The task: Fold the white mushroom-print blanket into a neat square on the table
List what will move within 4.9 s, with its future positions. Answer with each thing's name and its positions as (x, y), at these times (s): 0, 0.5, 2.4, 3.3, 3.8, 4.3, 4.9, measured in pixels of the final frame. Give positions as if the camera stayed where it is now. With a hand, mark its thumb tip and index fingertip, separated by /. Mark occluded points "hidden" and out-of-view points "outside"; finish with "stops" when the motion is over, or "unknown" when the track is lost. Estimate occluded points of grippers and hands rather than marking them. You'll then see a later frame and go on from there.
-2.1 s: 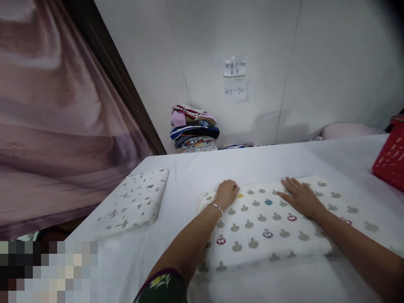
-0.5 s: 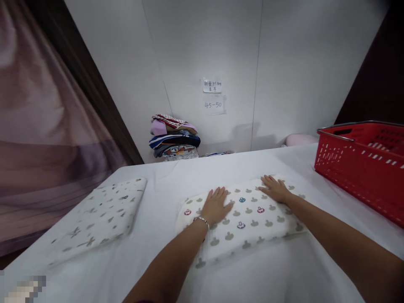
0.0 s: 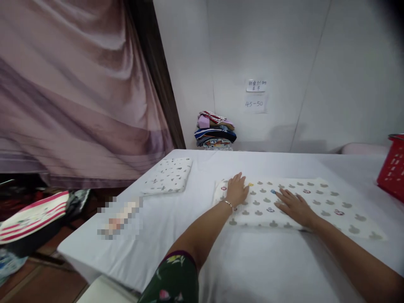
white mushroom-print blanket: (287, 205) (283, 211) (312, 221) (314, 221) (310, 220) (301, 220) (280, 213)
right hand: (277, 205)/(275, 194) (276, 207)/(276, 195) (340, 216)/(317, 207) (354, 232)/(354, 219) (355, 230)/(357, 218) (332, 241)/(342, 223) (333, 210)/(329, 205)

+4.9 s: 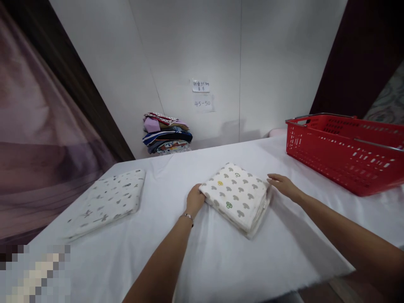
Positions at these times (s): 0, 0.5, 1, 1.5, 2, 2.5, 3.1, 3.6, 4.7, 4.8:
white mushroom-print blanket: (237, 195) (224, 195) (223, 199) (223, 198) (223, 198) (224, 197) (214, 202) stops
left hand: (202, 194)/(205, 187) (187, 183)/(189, 177) (218, 195)/(210, 184) (214, 180)/(208, 174) (212, 183)/(206, 176) (205, 199)/(193, 190) (210, 229)/(210, 218) (219, 231)/(228, 214) (218, 213)/(218, 201) (218, 213)/(218, 201)
right hand: (268, 179)/(266, 176) (249, 194)/(248, 187) (217, 163)/(218, 153) (215, 181)/(216, 173) (221, 182)/(221, 173) (241, 189)/(242, 180) (241, 226)/(233, 216) (241, 213)/(231, 208) (235, 204)/(230, 187) (239, 203)/(233, 186)

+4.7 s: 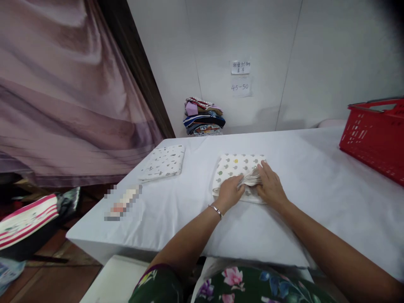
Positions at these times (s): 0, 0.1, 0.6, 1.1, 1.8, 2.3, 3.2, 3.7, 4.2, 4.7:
left hand: (243, 186)/(245, 177) (243, 186)/(244, 177) (253, 186)/(254, 179) (254, 188)/(253, 182) (255, 190)/(255, 184) (262, 196)/(259, 191) (223, 191)/(225, 190) (221, 190)/(222, 191) (216, 180)/(216, 187) (216, 175)/(213, 164)
right hand: (261, 183)/(259, 165) (265, 182)/(262, 165) (268, 186)/(270, 170) (262, 186)/(260, 182) (266, 188)/(264, 190) (277, 193)/(275, 196) (260, 195)/(258, 195) (265, 197)/(256, 195) (264, 195)/(258, 192) (259, 177)/(260, 170)

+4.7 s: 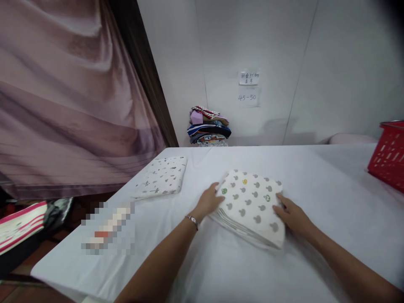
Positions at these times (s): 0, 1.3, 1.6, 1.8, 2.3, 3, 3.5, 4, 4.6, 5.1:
white mushroom-print blanket: (249, 205) (268, 212) (272, 217) (271, 216) (269, 217) (268, 218) (268, 217) (267, 215) (264, 211) (267, 211)
left hand: (222, 198)/(218, 183) (224, 191)/(223, 192) (228, 222)/(227, 228) (229, 230)/(229, 231) (238, 222)/(233, 229) (229, 237)/(231, 236) (225, 238)/(225, 238) (232, 244)/(236, 225) (226, 230)/(243, 227) (225, 237)/(243, 224)
right hand: (275, 205)/(275, 195) (288, 231)/(280, 216) (246, 241)/(239, 230) (243, 227)/(239, 226) (245, 221)/(241, 217) (239, 237)/(231, 224) (242, 238)/(229, 225) (257, 249)/(245, 229) (320, 267)/(297, 243) (327, 255)/(307, 232)

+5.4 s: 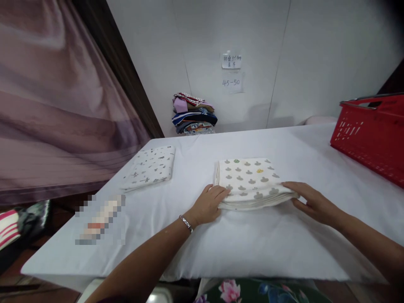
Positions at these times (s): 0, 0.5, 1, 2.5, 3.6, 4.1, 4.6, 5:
white mushroom-print blanket: (250, 182) (259, 165) (251, 185) (247, 176) (261, 181) (262, 183) (273, 181) (269, 178)
left hand: (215, 208)/(231, 192) (214, 169)/(210, 148) (222, 158)/(218, 159) (234, 174)/(229, 165) (261, 221)/(268, 206) (237, 168)/(230, 160) (247, 189)/(241, 184) (243, 182)/(234, 177)
right hand: (293, 200)/(283, 185) (301, 165)/(294, 152) (272, 156)/(271, 156) (253, 199)/(248, 183) (296, 176)/(286, 166) (296, 168)/(298, 167) (278, 154)/(279, 148) (264, 181)/(256, 172)

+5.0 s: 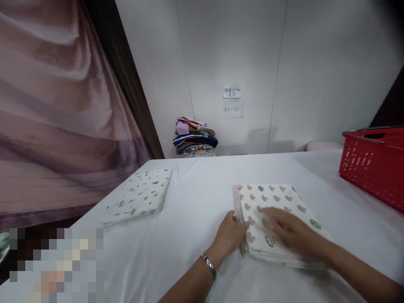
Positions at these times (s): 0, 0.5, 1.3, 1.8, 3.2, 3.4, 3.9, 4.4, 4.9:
white mushroom-print blanket: (278, 219) (283, 223) (285, 227) stops
left hand: (247, 223)/(236, 213) (248, 220)/(239, 215) (238, 201)/(240, 199) (238, 199)/(240, 196) (232, 194)/(234, 192) (235, 195)/(237, 194) (237, 193)/(241, 189) (238, 194)/(240, 187) (236, 191)/(241, 188)
right hand: (272, 224)/(262, 210) (270, 249)/(253, 230) (245, 213)/(247, 204) (250, 198)/(246, 192) (273, 189)/(276, 186) (264, 191)/(264, 185) (245, 199)/(243, 189) (244, 215)/(242, 202) (251, 222)/(241, 207)

